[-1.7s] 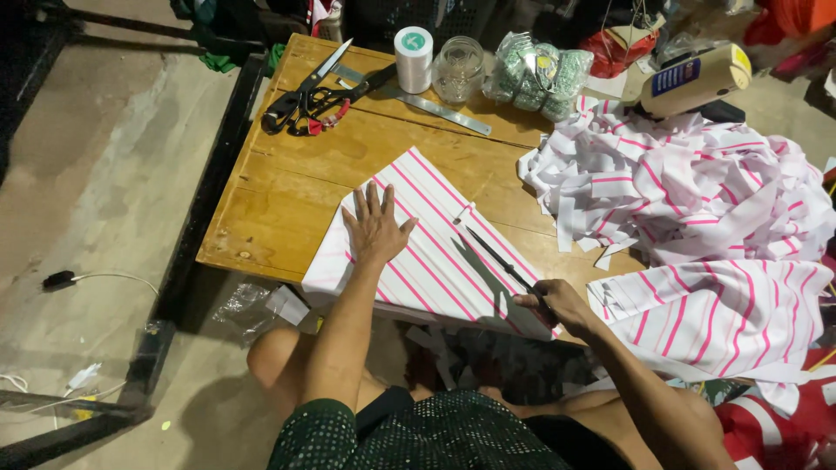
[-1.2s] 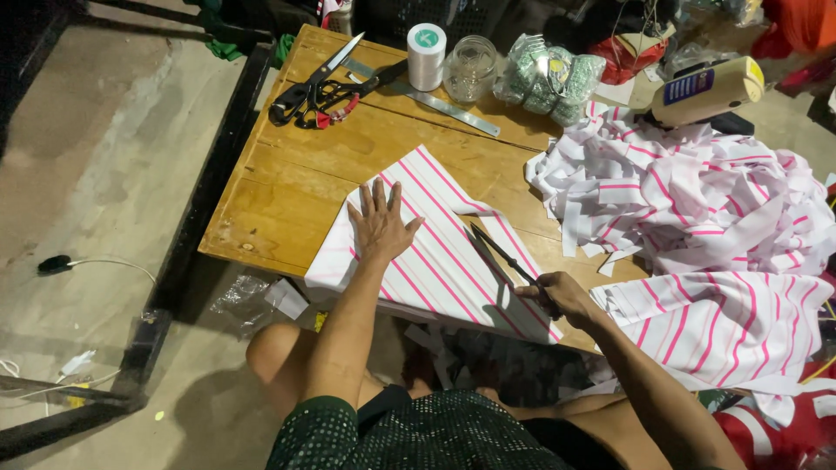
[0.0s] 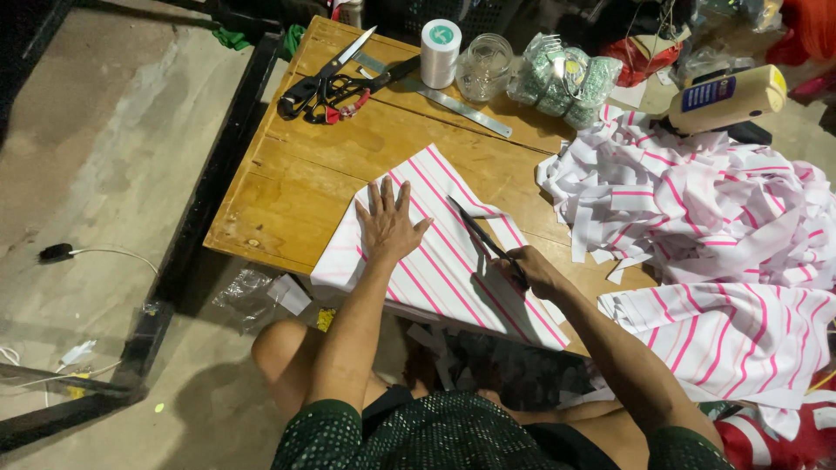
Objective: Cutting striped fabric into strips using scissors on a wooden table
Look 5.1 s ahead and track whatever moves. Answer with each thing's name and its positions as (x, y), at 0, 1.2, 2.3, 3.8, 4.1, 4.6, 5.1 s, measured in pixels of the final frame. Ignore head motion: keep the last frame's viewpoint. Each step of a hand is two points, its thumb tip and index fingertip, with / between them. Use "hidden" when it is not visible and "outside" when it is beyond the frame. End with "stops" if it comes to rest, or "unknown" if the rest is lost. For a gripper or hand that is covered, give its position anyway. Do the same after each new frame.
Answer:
black tailor's scissors: (495, 248) (478, 225) (464, 207) (458, 200) (460, 202) (450, 253) (451, 257)
left hand: (429, 220)/(406, 185) (432, 223)/(408, 187) (432, 224)/(409, 187) (432, 224)/(408, 187) (432, 223)/(409, 186) (413, 209)/(394, 184) (485, 216)/(478, 191)
right hand: (492, 264)/(507, 275) (476, 242)/(489, 251) (463, 230)/(478, 237) (454, 213)/(471, 226) (455, 216)/(471, 226) (471, 289)/(473, 277) (471, 279)/(473, 277)

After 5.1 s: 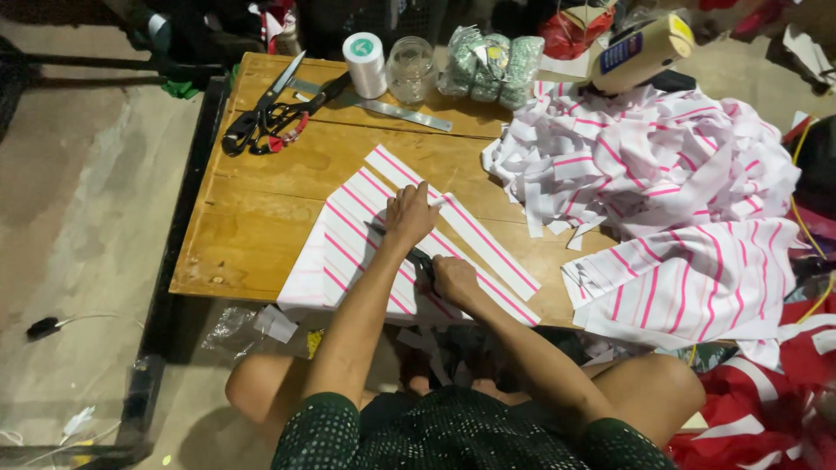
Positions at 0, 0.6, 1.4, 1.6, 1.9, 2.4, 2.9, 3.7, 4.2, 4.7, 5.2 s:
black tailor's scissors: (413, 255) (386, 238) (419, 232) (422, 229) (422, 228) (442, 246) (431, 229) (431, 236) (440, 231) (458, 235) (449, 246)
white fabric panel with pink stripes: (379, 258) (379, 258) (400, 258) (376, 259) (388, 260) (375, 249) (363, 235) (356, 230) (351, 227) (354, 227) (348, 224)
pink-striped fabric strip: (451, 211) (540, 162) hidden hidden hidden hidden hidden hidden hidden hidden hidden
left hand: (437, 209)/(427, 186) (549, 128)/(547, 130) (353, 281)/(341, 253) (299, 256)/(289, 233) (375, 262)/(354, 234) (366, 223)/(345, 194) (351, 198)/(333, 171) (356, 176)/(341, 145) (364, 244)/(341, 215) (366, 229)/(342, 204) (364, 227)/(341, 204)
right hand: (435, 272)/(438, 269) (430, 257)/(435, 259) (440, 243)/(442, 244) (440, 241)/(443, 241) (445, 242)/(447, 241) (456, 260)/(467, 252) (445, 238)/(454, 231) (458, 246)/(457, 237) (460, 241)/(466, 237) (488, 248)/(484, 240) (479, 252)/(477, 245)

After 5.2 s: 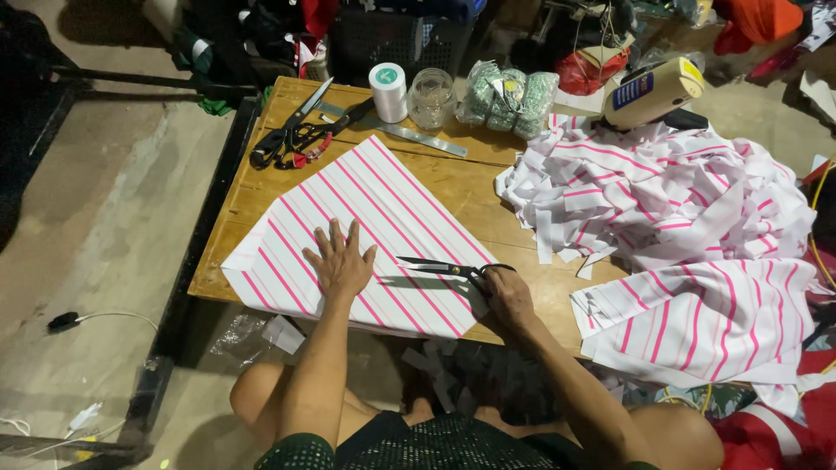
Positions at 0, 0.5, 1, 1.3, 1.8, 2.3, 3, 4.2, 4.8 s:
black tailor's scissors: (456, 270) (456, 264) (455, 264) (455, 263) (458, 261) (497, 288) (550, 366) (537, 339) (520, 322)
left hand: (373, 246)/(354, 223) (372, 245)/(352, 224) (371, 246)/(351, 223) (371, 245)/(350, 222) (371, 244)/(350, 221) (379, 252)/(362, 224) (472, 301)/(445, 259) (476, 310)/(447, 266) (475, 313)/(446, 268)
right hand: (485, 277)/(484, 271) (482, 276)/(484, 269) (484, 276)/(484, 269) (481, 275)/(484, 268) (480, 273)/(484, 266) (498, 323)/(512, 324) (560, 394)/(585, 408) (541, 369)/(561, 377) (524, 354)/(536, 361)

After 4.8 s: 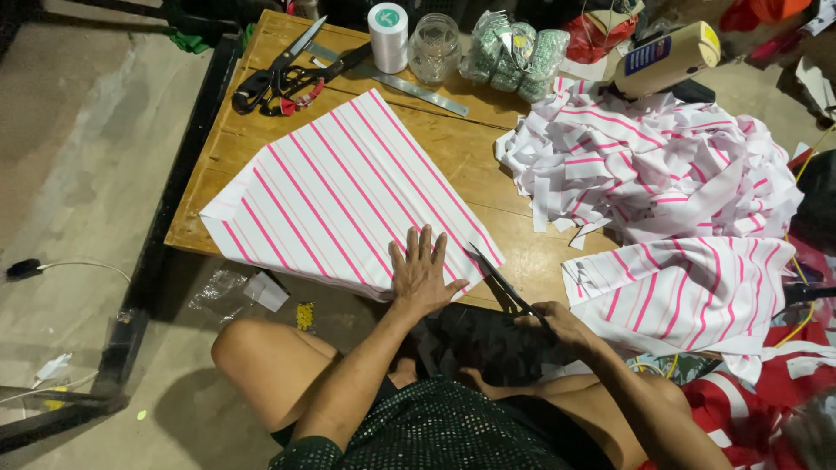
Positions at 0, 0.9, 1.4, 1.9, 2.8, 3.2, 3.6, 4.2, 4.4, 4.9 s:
black tailor's scissors: (511, 292) (498, 280) (487, 271) (483, 263) (477, 257) (472, 249) (466, 241) (455, 227) (455, 229) (445, 214)
left hand: (469, 282)/(442, 235) (470, 286)/(444, 238) (468, 288)/(444, 241) (468, 290)/(444, 242) (463, 289)/(446, 243) (461, 290)/(447, 243) (460, 293)/(446, 244) (462, 290)/(444, 247) (463, 291)/(445, 246) (463, 290)/(442, 259)
right hand: (514, 324)/(523, 331) (506, 314)/(519, 324) (486, 301)/(502, 312) (478, 289)/(497, 300) (474, 277)/(487, 290) (472, 269)/(485, 280) (463, 260)/(478, 271) (452, 245)/(470, 258) (454, 249)/(468, 258) (438, 240)/(453, 247)

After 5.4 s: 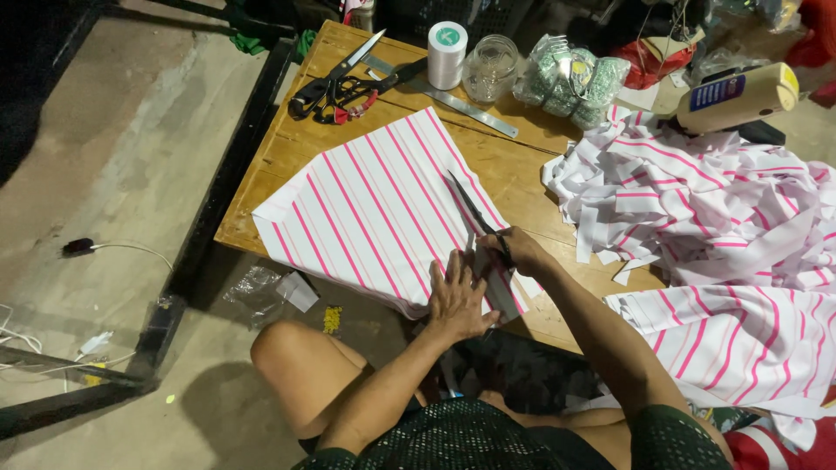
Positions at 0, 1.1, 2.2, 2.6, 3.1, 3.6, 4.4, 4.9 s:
black tailor's scissors: (482, 222) (468, 202) (463, 197) (461, 196) (455, 185) (452, 179) (446, 162) (454, 158)
left hand: (502, 315)/(484, 283) (505, 317)/(483, 281) (433, 205)/(409, 169) stops
right hand: (476, 241)/(491, 253) (464, 218)/(475, 230) (451, 207)/(466, 226) (454, 210)/(465, 226) (445, 197)/(461, 216) (448, 191)/(456, 204) (437, 172)/(449, 190) (444, 176)/(456, 189)

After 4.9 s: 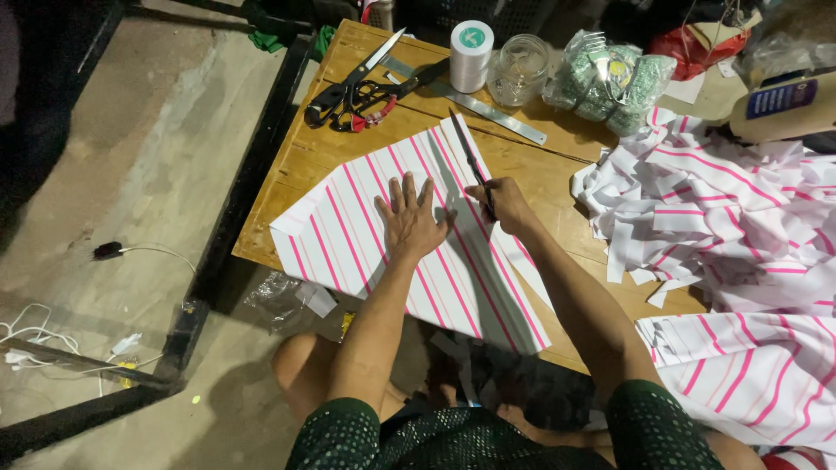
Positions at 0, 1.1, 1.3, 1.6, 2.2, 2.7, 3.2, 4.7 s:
black tailor's scissors: (475, 170) (480, 269) (462, 250) (448, 235) (486, 262) (506, 246) (552, 337) (560, 358)
white fabric panel with pink stripes: (405, 235) (405, 235) (405, 235) (405, 235) (416, 235) (413, 223) (424, 220) (418, 217)
pink-striped fabric strip: (506, 232) (544, 232) (628, 248) (810, 245) hidden hidden hidden hidden
left hand: (448, 220)/(429, 180) (516, 217)/(513, 205) (590, 194)/(586, 194) (736, 183)/(780, 155) (426, 251)/(402, 218) (435, 214)/(416, 181) (472, 252)/(456, 217) (514, 306)/(491, 258)
right hand: (464, 189)/(476, 202) (498, 298)/(497, 295) (487, 291)/(489, 290) (477, 289)/(480, 292) (505, 299)/(508, 289) (522, 288)/(522, 280) (550, 380)/(561, 387) (559, 388)/(579, 404)

